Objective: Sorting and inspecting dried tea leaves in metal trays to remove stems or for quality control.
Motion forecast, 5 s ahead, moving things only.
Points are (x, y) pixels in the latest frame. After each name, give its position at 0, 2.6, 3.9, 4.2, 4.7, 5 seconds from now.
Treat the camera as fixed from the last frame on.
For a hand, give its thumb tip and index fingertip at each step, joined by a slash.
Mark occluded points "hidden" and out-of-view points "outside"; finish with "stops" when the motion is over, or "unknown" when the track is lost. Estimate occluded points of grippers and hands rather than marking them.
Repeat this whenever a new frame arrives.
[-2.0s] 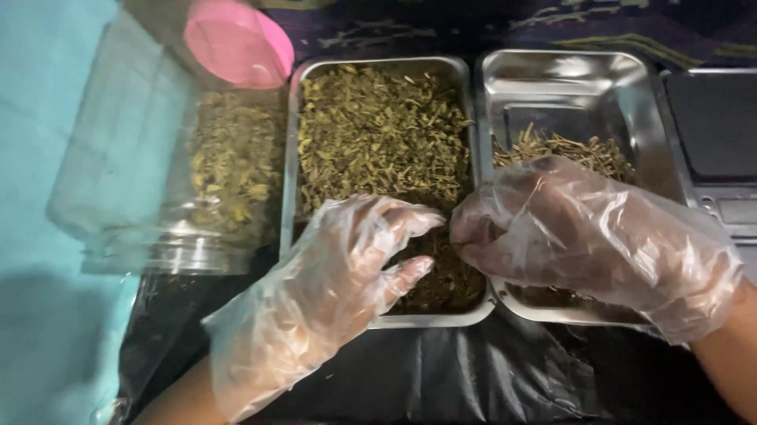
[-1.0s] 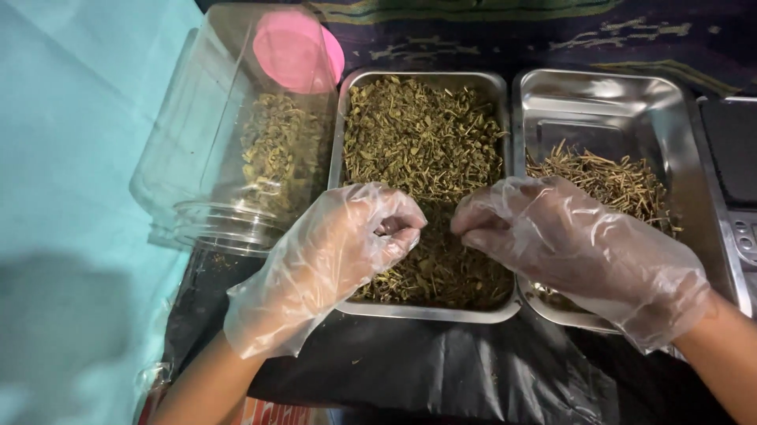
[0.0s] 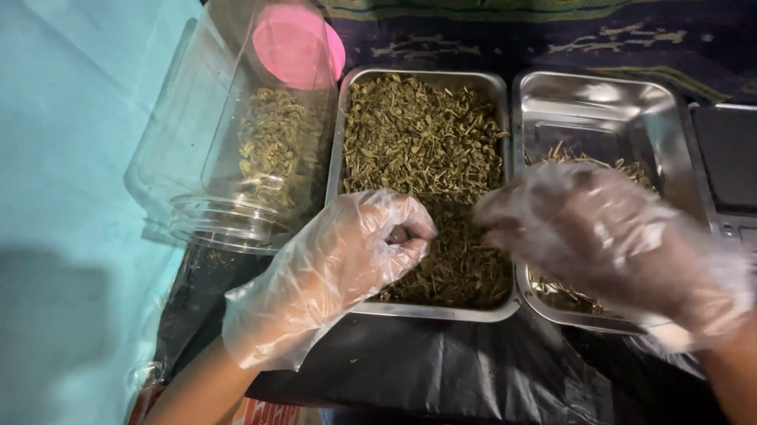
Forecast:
left hand: (418, 244)/(426, 237) (443, 204)/(452, 173) (411, 183)/(426, 165) (416, 187)/(419, 183) (413, 179)/(427, 180) (466, 238)/(481, 198)
right hand: (517, 249)/(486, 227) (472, 210)/(466, 188) (585, 258)/(562, 232) (590, 201)/(595, 206) (612, 225)/(564, 215) (558, 223)/(585, 171)

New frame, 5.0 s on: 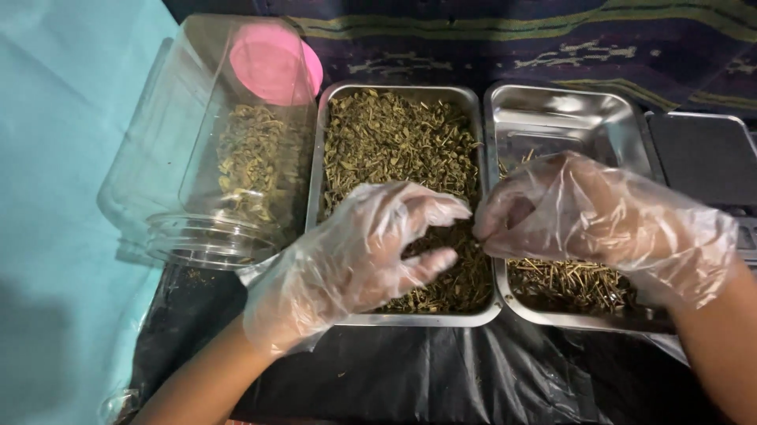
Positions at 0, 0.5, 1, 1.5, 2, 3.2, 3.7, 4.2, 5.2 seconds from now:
small dried tea sprig: (472, 224) (458, 236) (453, 234) (449, 232) (451, 240) (426, 281) hidden hidden hidden
left hand: (448, 247)/(461, 208) (443, 235)/(457, 220) (442, 229)/(450, 223) (391, 247)/(397, 232) (230, 258)/(216, 271) (407, 289)/(401, 278) (234, 242)/(230, 248) (324, 311)/(355, 263) (430, 193)/(413, 212)
right hand: (534, 230)/(555, 180) (487, 231)/(479, 239) (525, 216)/(482, 222) (517, 196)/(489, 188) (462, 240)/(452, 236) (539, 297)/(473, 243) (537, 180)/(445, 221) (476, 224)/(442, 194) (466, 175)/(454, 190)

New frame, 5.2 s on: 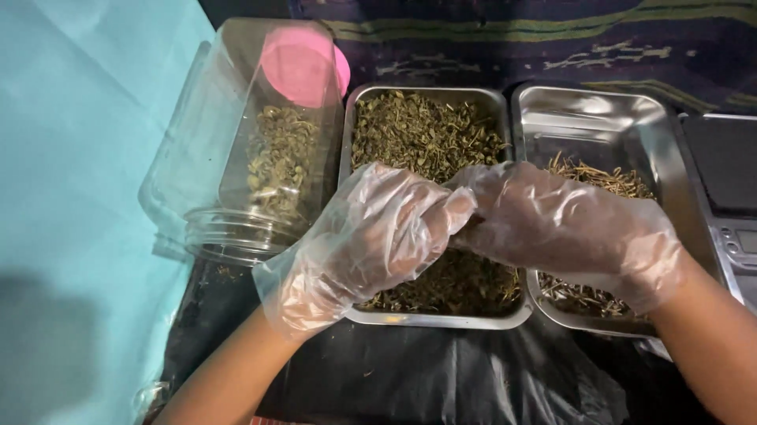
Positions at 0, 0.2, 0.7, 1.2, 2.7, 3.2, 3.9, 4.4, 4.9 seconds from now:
left hand: (459, 198)/(442, 216) (436, 191)/(447, 184) (443, 198)/(458, 199) (461, 203)/(458, 198) (435, 194)/(478, 191) (432, 194)/(470, 187) (431, 198)/(448, 209) (439, 200)/(459, 189) (436, 208)/(459, 192)
right hand: (492, 180)/(481, 195) (587, 139)/(480, 175) (547, 223)/(493, 206) (663, 126)/(516, 170) (647, 175)/(624, 148) (632, 106)/(492, 190) (616, 210)/(586, 184) (542, 148)/(516, 152) (493, 201)/(504, 219)

